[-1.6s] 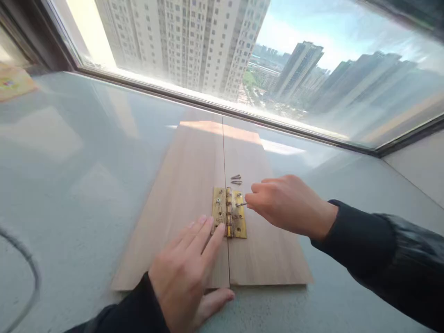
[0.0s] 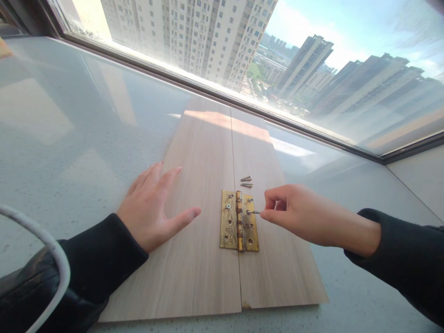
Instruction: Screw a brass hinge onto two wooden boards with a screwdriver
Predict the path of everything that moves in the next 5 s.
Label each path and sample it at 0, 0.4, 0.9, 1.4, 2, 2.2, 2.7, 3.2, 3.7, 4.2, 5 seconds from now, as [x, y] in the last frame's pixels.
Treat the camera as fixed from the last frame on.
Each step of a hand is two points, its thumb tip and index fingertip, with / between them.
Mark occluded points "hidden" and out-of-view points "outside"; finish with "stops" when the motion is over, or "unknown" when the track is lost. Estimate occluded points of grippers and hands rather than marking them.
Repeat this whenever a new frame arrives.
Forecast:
black-handled screwdriver: [262, 212] [265, 211] [265, 212] [260, 213] [266, 209] [258, 212] [264, 211] [258, 211] [257, 211] [258, 212] [266, 180]
left hand: [194, 208]/[177, 169] [211, 245]/[212, 192] [222, 240]/[225, 189] [222, 242]/[226, 193] [222, 243]/[225, 193] [222, 245]/[225, 193] [222, 243]/[224, 192] [221, 243]/[224, 194] [222, 244]/[226, 195] [222, 245]/[226, 194] [215, 195]/[201, 210]
right hand: [263, 210]/[277, 221] [281, 208]/[287, 221] [273, 210]/[284, 217] [277, 212]/[284, 227] [269, 208]/[279, 217] [275, 214]/[279, 227] [274, 209]/[281, 221] [260, 211]/[277, 218] [266, 209]/[275, 218] [277, 216]/[277, 227] [259, 186]/[255, 182]

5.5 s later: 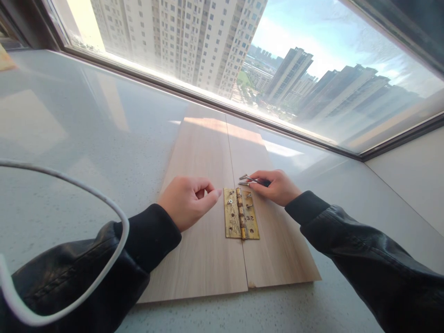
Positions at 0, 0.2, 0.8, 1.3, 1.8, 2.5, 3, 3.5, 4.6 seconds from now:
black-handled screwdriver: [259, 180] [263, 180] [255, 211] [252, 211] [245, 213] [248, 216] [248, 218] [247, 215] [247, 213]
small metal screw: [243, 183] [247, 182] [236, 213] [235, 213] [233, 217] stops
right hand: [252, 184]/[248, 183] [257, 183]/[255, 183] [251, 214]/[245, 212] [250, 212]/[248, 214] [246, 213]/[255, 216] [241, 218]/[245, 218] [242, 220]/[235, 217] [239, 217]/[245, 218] [241, 216]/[243, 215]

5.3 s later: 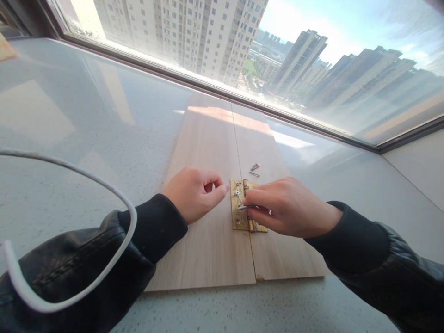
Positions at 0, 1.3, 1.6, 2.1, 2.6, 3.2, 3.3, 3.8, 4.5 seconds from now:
black-handled screwdriver: [254, 206] [261, 206] [252, 208] [255, 207] [252, 205] [251, 204] [251, 204] [249, 203] [242, 206]
right hand: [252, 208]/[257, 212] [270, 209]/[279, 216] [266, 206]/[280, 218] [266, 205]/[282, 216] [276, 200]/[281, 215] [256, 204]/[266, 220] [251, 204]/[263, 220] [262, 198]/[262, 206] [266, 198]/[261, 209]

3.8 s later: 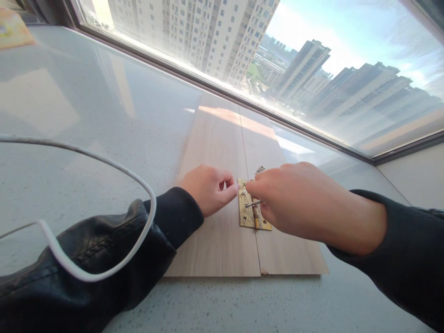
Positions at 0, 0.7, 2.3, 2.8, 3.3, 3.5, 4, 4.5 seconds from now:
black-handled screwdriver: [259, 203] [252, 205] hidden hidden hidden [270, 205] [274, 200] [275, 201]

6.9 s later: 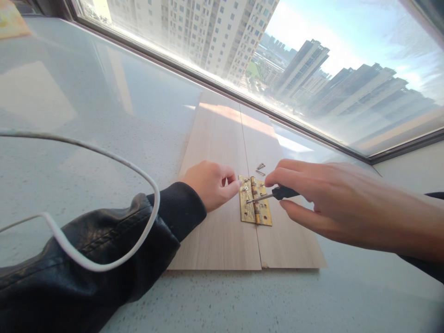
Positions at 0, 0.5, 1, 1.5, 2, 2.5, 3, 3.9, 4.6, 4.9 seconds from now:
black-handled screwdriver: hidden hidden [277, 195] [274, 194] [268, 196] [271, 195] [268, 197] [268, 198] [268, 203] [270, 200]

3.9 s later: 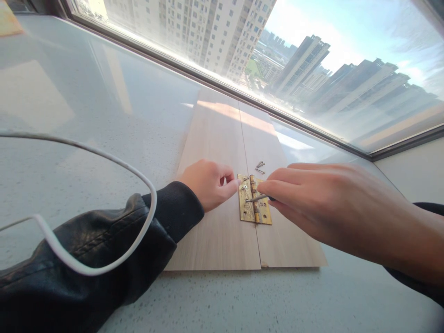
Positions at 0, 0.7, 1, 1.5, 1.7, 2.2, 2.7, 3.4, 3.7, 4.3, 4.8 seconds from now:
black-handled screwdriver: [267, 196] [267, 202] [269, 198] [270, 201] [270, 200] [270, 201] [268, 200] [266, 199] [274, 202] [273, 203] [269, 201]
right hand: [279, 198]/[282, 206] [266, 204]/[286, 205] [276, 202]/[285, 202] [271, 204]/[296, 207] [270, 206]/[282, 199] [275, 208]/[285, 204] [272, 206]/[286, 207] [269, 192]/[300, 203] [284, 205]/[290, 209] [275, 210]/[282, 203] [270, 209]/[282, 205]

